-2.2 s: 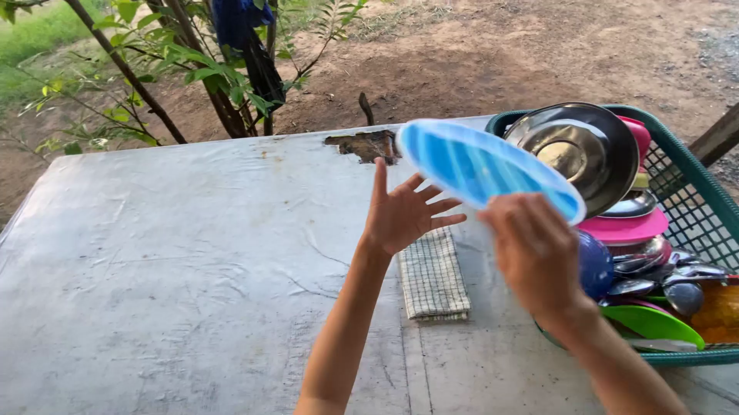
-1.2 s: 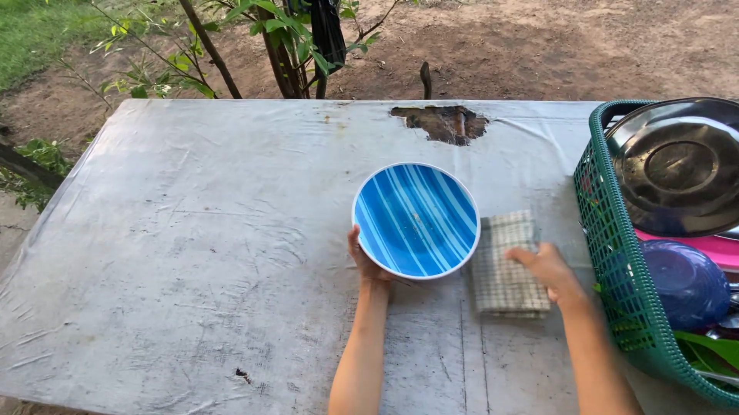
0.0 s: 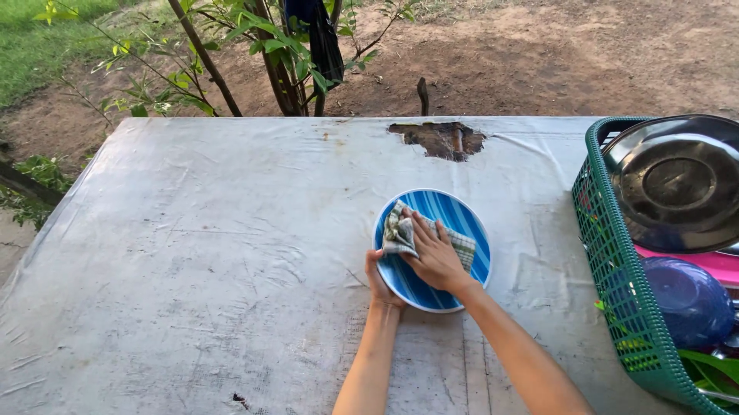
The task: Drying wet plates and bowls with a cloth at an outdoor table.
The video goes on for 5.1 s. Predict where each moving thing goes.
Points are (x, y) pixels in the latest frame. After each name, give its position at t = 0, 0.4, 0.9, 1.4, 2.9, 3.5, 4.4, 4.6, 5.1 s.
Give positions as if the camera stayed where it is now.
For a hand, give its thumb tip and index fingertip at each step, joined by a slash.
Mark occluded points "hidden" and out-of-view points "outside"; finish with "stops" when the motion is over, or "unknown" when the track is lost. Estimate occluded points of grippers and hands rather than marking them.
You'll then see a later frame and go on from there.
blue striped plate with white underside: (432, 250) (431, 249) (445, 256) (434, 235) (451, 230) (446, 231) (447, 233) stops
checkered dish cloth: (425, 239) (470, 244) (450, 249) (419, 254) (495, 249) (455, 265) (437, 255) (454, 222) (430, 259)
left hand: (380, 250)/(401, 230) (381, 250)/(402, 232) (389, 244)/(416, 230) (366, 229)/(391, 229) (396, 238)/(418, 217) (387, 239)/(413, 234) (379, 230)/(401, 222) (399, 234)/(418, 217) (368, 249)/(394, 228)
right hand: (399, 253)/(400, 216) (437, 247)/(452, 219) (418, 260)/(423, 221) (388, 272)/(384, 230) (456, 263)/(458, 222) (416, 285)/(413, 241) (401, 268)/(398, 228) (415, 228)/(419, 187) (388, 275)/(386, 231)

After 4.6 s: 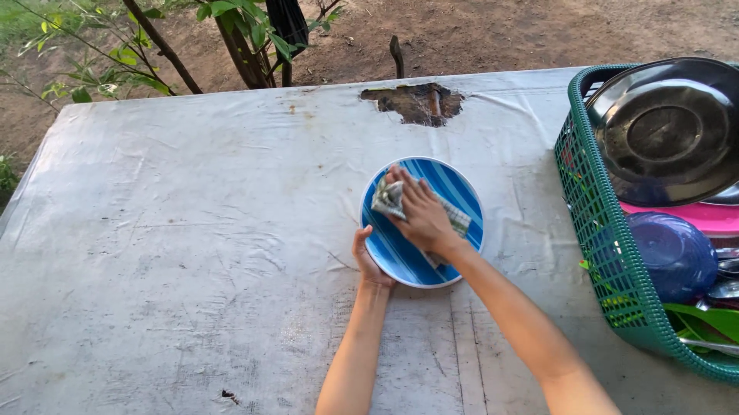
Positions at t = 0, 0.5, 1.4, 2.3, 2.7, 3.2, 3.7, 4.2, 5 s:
blue striped plate with white underside: (421, 222) (424, 221) (424, 218) (419, 218) (437, 230) (431, 227) (428, 224) (432, 226) (435, 222)
checkered dish cloth: (418, 213) (394, 256) (395, 258) (467, 211) (390, 227) (448, 203) (424, 246) (411, 235) (437, 199)
left hand: (369, 226)/(388, 206) (340, 244)/(364, 220) (346, 239)/(370, 234) (367, 235)/(389, 211) (375, 242)/(387, 218) (384, 254)/(408, 229) (380, 250)/(398, 228) (380, 252)/(395, 223) (385, 240)/(407, 220)
right hand: (386, 218)/(385, 176) (360, 271)/(354, 225) (364, 277)/(354, 231) (430, 224)/(434, 179) (353, 244)/(342, 205) (414, 195)/(431, 159) (392, 256)/(385, 215) (383, 248)/(371, 207) (403, 191)/(420, 149)

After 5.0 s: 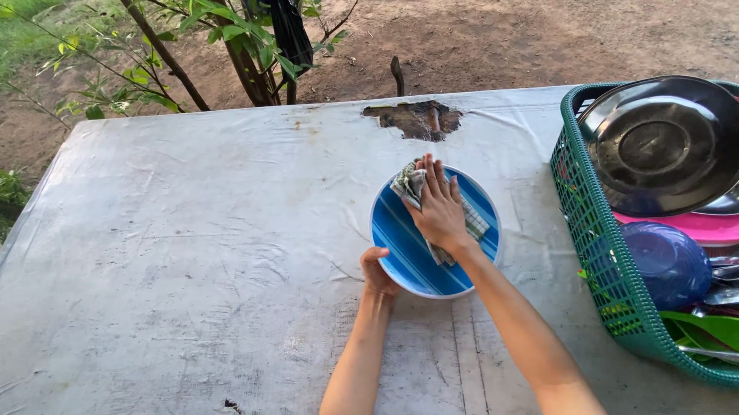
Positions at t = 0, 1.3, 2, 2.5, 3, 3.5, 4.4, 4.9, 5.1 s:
blue striped plate with white underside: (435, 231) (424, 220) (421, 224) (421, 223) (428, 222) (420, 215) stops
checkered dish cloth: (436, 207) (521, 209) (447, 203) (395, 259) (446, 202) (425, 260) (477, 239) (411, 258) (437, 281)
left hand: (385, 249)/(407, 228) (360, 229)/(392, 213) (373, 241)/(394, 219) (351, 243)/(371, 223) (374, 238)/(398, 220) (366, 234)/(398, 218) (377, 239)/(398, 217) (352, 241)/(378, 219) (364, 240)/(391, 224)
right hand: (403, 200)/(420, 159) (517, 184)/(509, 203) (413, 211)/(424, 171) (358, 276)/(363, 230) (413, 186)/(438, 151) (393, 279)/(388, 243) (445, 237)/(450, 203) (372, 271)/(372, 228) (405, 293)/(401, 250)

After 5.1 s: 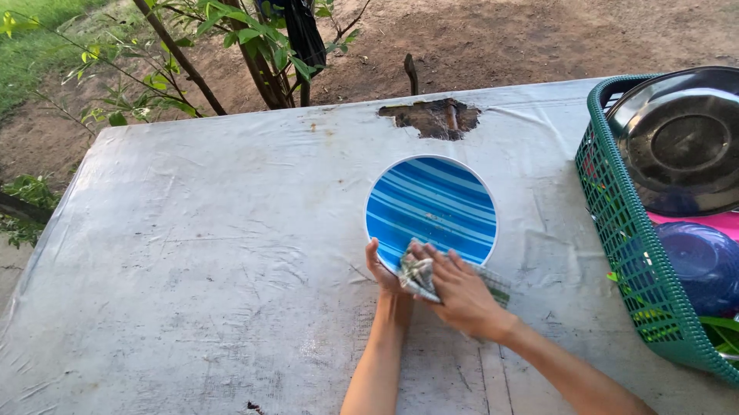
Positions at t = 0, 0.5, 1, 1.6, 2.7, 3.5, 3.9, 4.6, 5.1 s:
blue striped plate with white underside: (431, 218) (433, 246) (424, 241) (412, 233) (408, 234) (412, 234) (415, 237) (420, 232) hidden
checkered dish cloth: (448, 282) (428, 241) (476, 233) (404, 278) (427, 288) (442, 286) (415, 225) (423, 211) (419, 205)
left hand: (373, 242)/(400, 225) (399, 247)/(394, 220) (361, 245)/(389, 221) (376, 274)/(371, 255) (377, 270)/(376, 255) (384, 266)/(398, 257) (385, 241)/(384, 218) (340, 259)/(345, 235) unknown
right hand: (415, 294)/(410, 250) (389, 252)/(390, 210) (432, 244)/(432, 201) (371, 311)/(354, 267) (401, 317)/(373, 281) (415, 306)/(389, 270) (382, 231)/(382, 194) (387, 203)/(398, 167) (380, 201)/(387, 163)

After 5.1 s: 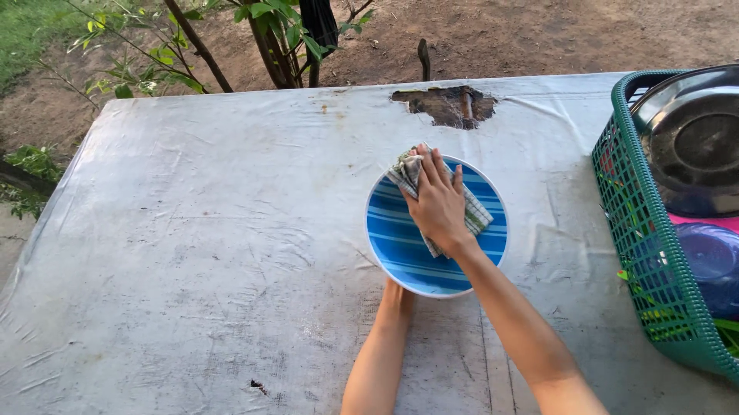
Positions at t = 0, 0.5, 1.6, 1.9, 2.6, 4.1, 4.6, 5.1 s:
blue striped plate with white underside: hidden hidden (409, 220) (413, 227) (416, 228) (426, 222) (457, 184) (447, 212)
checkered dish cloth: (439, 198) (434, 200) (464, 214) (405, 233) (430, 207) (428, 263) (549, 197) (537, 185)
right hand: (398, 192)/(408, 152) (397, 190)/(416, 152) (424, 213)/(433, 174) (367, 247)/(365, 204) (391, 209)/(399, 170) (407, 277)/(386, 242) (517, 185)/(515, 169) (522, 175)/(521, 169)

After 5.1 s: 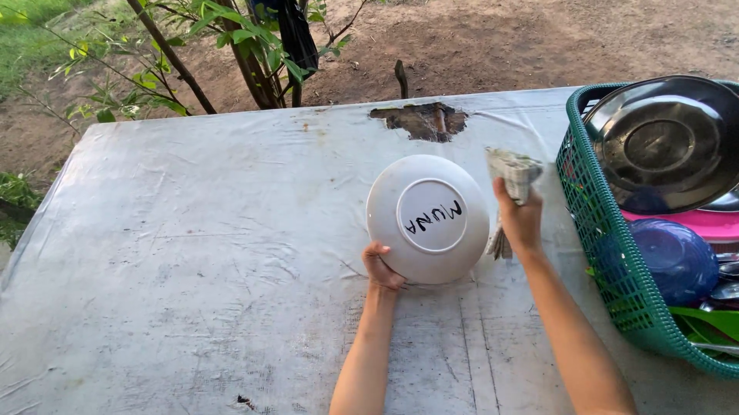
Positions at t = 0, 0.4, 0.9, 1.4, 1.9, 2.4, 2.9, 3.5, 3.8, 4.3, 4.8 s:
blue striped plate with white underside: (428, 219) (440, 230) (435, 224) (430, 217) (424, 214) (434, 216) (435, 222) (434, 211) (428, 210) (424, 212) (434, 215)
checkered dish cloth: (512, 190) (423, 208) (447, 179) (412, 246) (450, 268) (421, 181) (408, 223) (397, 210) (455, 170) (392, 217) (476, 198)
left hand: (385, 247)/(401, 221) (392, 259)/(408, 235) (390, 254)/(404, 228) (341, 239)/(375, 225) (357, 228)/(381, 209) (364, 226)/(389, 210) (368, 231)/(386, 210) (359, 224)/(381, 201) (362, 225)/(387, 208) (356, 229)/(371, 204) (365, 226)/(396, 207)
right hand: (497, 181)/(496, 176) (382, 220)/(376, 196) (413, 172)/(415, 152) (375, 282)/(362, 237) (431, 293)/(404, 263) (381, 176)/(387, 152) (372, 243)/(363, 214) (361, 227)/(354, 199) (412, 162)/(427, 139) (355, 237)/(353, 201) (469, 212)/(462, 191)

